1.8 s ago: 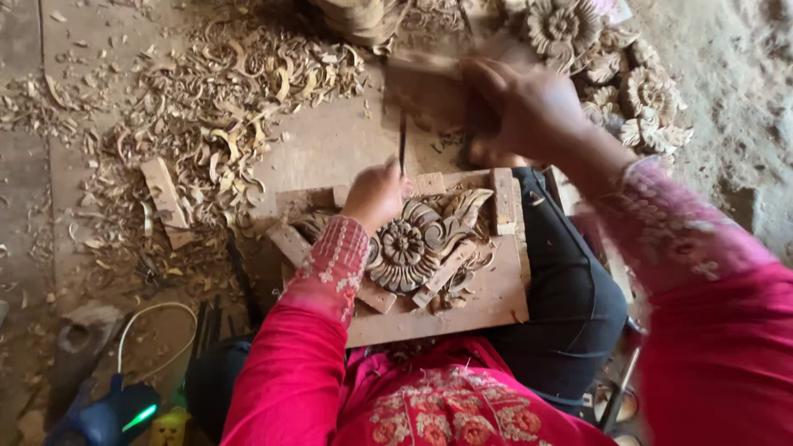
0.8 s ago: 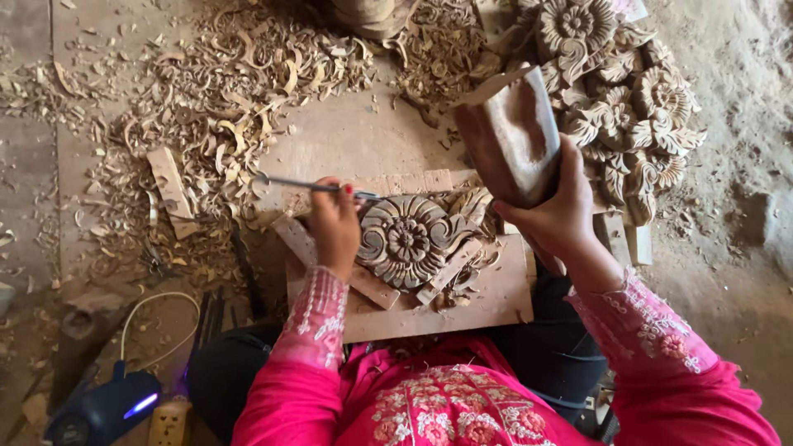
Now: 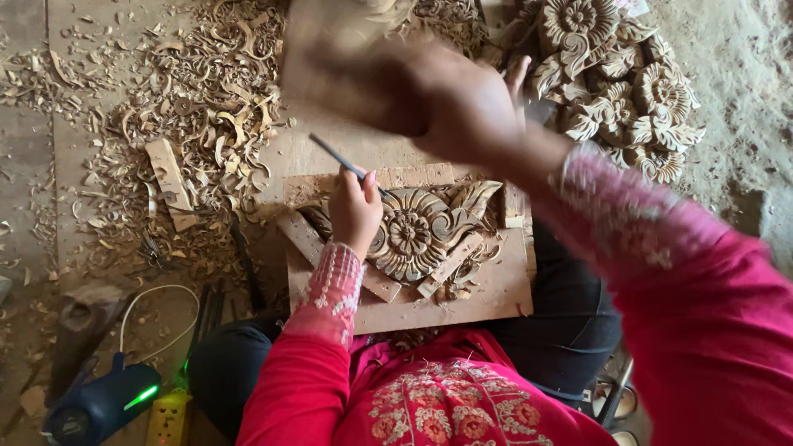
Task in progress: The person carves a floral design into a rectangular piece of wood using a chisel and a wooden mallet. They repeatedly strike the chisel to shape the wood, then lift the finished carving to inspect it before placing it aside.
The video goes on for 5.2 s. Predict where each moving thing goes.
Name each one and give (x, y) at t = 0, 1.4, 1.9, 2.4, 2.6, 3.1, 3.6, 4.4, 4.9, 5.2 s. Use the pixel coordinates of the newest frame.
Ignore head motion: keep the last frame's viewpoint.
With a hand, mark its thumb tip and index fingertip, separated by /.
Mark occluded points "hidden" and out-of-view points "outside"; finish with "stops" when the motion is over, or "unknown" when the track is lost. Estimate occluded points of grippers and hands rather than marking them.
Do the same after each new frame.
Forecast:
thin metal chisel: (348, 166) (399, 158) (403, 149) (301, 222) (306, 221) (312, 214) (319, 207) (339, 201) (336, 183) (346, 175)
wooden mallet: (365, 81) (431, 99) (484, 45) (510, 189) (503, 211) (507, 209) (508, 210) (317, 150) (306, 68) (320, 71)
left hand: (373, 177)/(363, 179) (399, 185)/(391, 178) (404, 184)/(393, 171) (327, 229)/(328, 226) (327, 212)/(322, 207) (385, 238)/(379, 239) (344, 202)/(336, 201) (352, 196)/(344, 198) (362, 190)/(354, 191) (369, 189)/(361, 189)
right hand: (401, 120)/(400, 48) (461, 105)/(470, 47) (458, 119)/(499, 47) (512, 240)/(541, 175) (515, 258)/(540, 193) (516, 259)/(541, 189) (520, 257)/(543, 191) (348, 155)/(304, 120) (335, 115)/(324, 25) (365, 110)/(349, 26)

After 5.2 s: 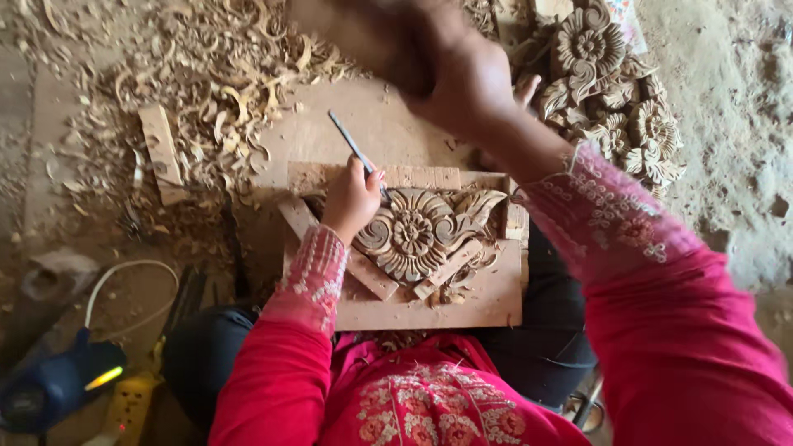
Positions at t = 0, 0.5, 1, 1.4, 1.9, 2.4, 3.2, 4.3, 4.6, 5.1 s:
thin metal chisel: (359, 155) (384, 159) (396, 139) (399, 139) (394, 145) (384, 148) (368, 152) (389, 156) (389, 151) (343, 166)
wooden mallet: (372, 37) (410, 88) (519, 31) (527, 31) (447, 73) (482, 78) (492, 180) (529, 71) (534, 73) (532, 88)
left hand: (381, 172)/(372, 171) (392, 173)/(380, 170) (398, 171)/(390, 165) (401, 177)/(390, 168) (398, 172)/(389, 166) (392, 226)/(393, 226) (381, 180)/(373, 176) (395, 180)/(389, 180) (395, 175)/(388, 173) (377, 185)/(371, 186)
right hand: (405, 85)/outside (445, 103)/(434, 46) (483, 73)/outside (469, 101)/outside (471, 96)/(483, 31) (467, 153)/(515, 71) (491, 234)/(525, 164) (499, 122)/(590, 27) (502, 124)/(594, 31) (505, 152)/(580, 74)

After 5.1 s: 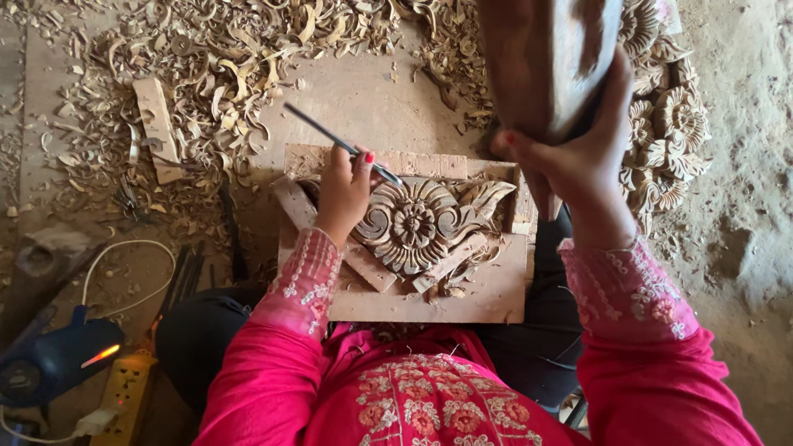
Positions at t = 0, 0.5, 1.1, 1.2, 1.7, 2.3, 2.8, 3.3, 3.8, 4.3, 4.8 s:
thin metal chisel: (343, 145) (347, 149) (398, 140) (406, 132) (392, 130) (312, 176) (319, 175) (347, 179) (333, 172) (334, 169) (362, 173)
wooden mallet: (548, 68) (531, 130) (519, 101) (522, 76) (444, 67) (491, 204) (490, 204) (337, 127) (302, 52) (406, 29) (381, 108)
left hand: (378, 166)/(372, 167) (376, 169)/(371, 169) (408, 165)/(399, 163) (409, 165)/(399, 163) (397, 166)/(392, 162) (347, 182)/(343, 180) (354, 176)/(345, 176) (357, 175)/(348, 175) (367, 176)/(358, 177) (367, 173)/(360, 171) (378, 175)/(368, 177)
right hand: (514, 137)/(601, 53) (504, 191)/(568, 129) (498, 174)/(578, 94) (498, 148)/(586, 66) (460, 105)/(489, 26) (503, 248)/(526, 186) (499, 254)/(524, 190) (373, 138)/(336, 95) (357, 117)/(315, 36) (432, 116)/outside (422, 120)/(392, 54)

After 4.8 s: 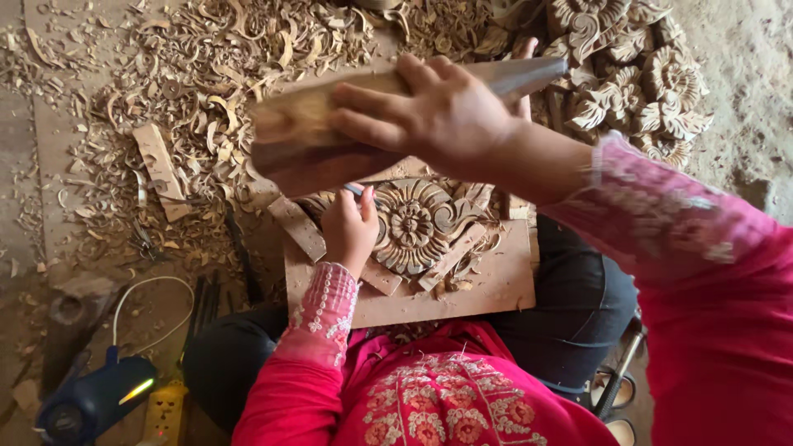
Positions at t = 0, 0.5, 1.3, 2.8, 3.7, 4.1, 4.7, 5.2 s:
thin metal chisel: (353, 188) (344, 171) (366, 168) (456, 142) (432, 147) (428, 144) (413, 160) (365, 161)
wooden mallet: (347, 130) (358, 43) (386, 104) (588, 149) (546, 103) (562, 60) (506, 110) (529, 215)
left hand: (369, 188)/(360, 192) (373, 187)/(364, 187) (383, 186)/(373, 187) (437, 167)/(438, 156) (428, 173)/(422, 162) (427, 177)/(420, 170) (418, 187)/(411, 186) (403, 176)/(400, 174)
right hand: (394, 133)/(342, 81) (381, 108)/(379, 17) (424, 117)/(393, 39) (557, 205)/(623, 154) (532, 143)/(577, 73) (556, 112)/(615, 53) (515, 150)/(532, 87) (534, 264)/(566, 198)

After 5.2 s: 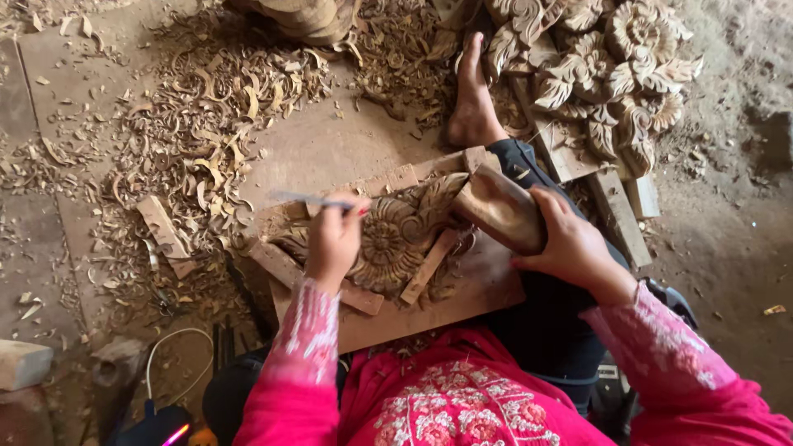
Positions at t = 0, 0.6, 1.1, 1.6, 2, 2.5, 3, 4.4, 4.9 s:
thin metal chisel: (320, 202) (408, 174) (425, 161) (403, 171) (395, 171) (397, 186) (365, 187) (445, 197) (441, 178)
wooden mallet: (501, 211) (503, 205) (604, 87) (475, 119) (466, 95) (499, 69) (504, 207) (603, 163) (579, 124)
left hand: (360, 205)/(359, 204) (398, 192)/(407, 176) (403, 196)/(411, 179) (404, 197)/(397, 188) (398, 199)/(391, 194) (394, 212)/(394, 217) (393, 204)/(393, 205) (420, 201)/(429, 196) (413, 200)/(424, 190)
right hand: (517, 260)/(535, 184) (519, 254)/(539, 186) (544, 142)/(629, 96) (503, 132)/(516, 89) (472, 134)/(496, 60) (482, 155)/(553, 66) (514, 262)/(538, 190) (548, 220)/(631, 179) (553, 181)/(633, 133)

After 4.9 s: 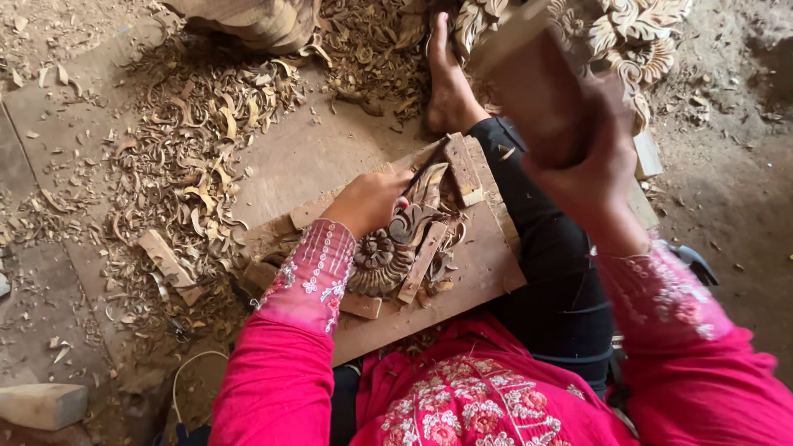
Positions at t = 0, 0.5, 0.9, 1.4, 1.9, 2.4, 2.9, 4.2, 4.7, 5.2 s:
thin metal chisel: (423, 167) (404, 175) (386, 180) (384, 174) (378, 229) (374, 274) (375, 271) (280, 389) hidden hidden
wooden mallet: (535, 89) (462, 120) (437, 111) (487, 16) (487, 197) (480, 225) (476, 225) (508, 181) (498, 177) (493, 185)
left hand: (398, 194)/(407, 182) (387, 199)/(395, 182) (393, 198)/(387, 195) (393, 203)/(382, 204) (387, 238)/(381, 236) (418, 259)/(409, 256) (397, 273)/(397, 269) (281, 397)/(278, 392) (284, 366)/(283, 364) (270, 391)/(264, 388)
right hand: (522, 153)/(589, 89) (488, 143)/(518, 81) (460, 130)/(463, 63) (455, 124)/(492, 32) (503, 245)/(521, 168) (495, 275)/(520, 202) (486, 273)/(519, 206) (510, 236)/(518, 173) (503, 232)/(514, 171) (500, 236)/(534, 163)

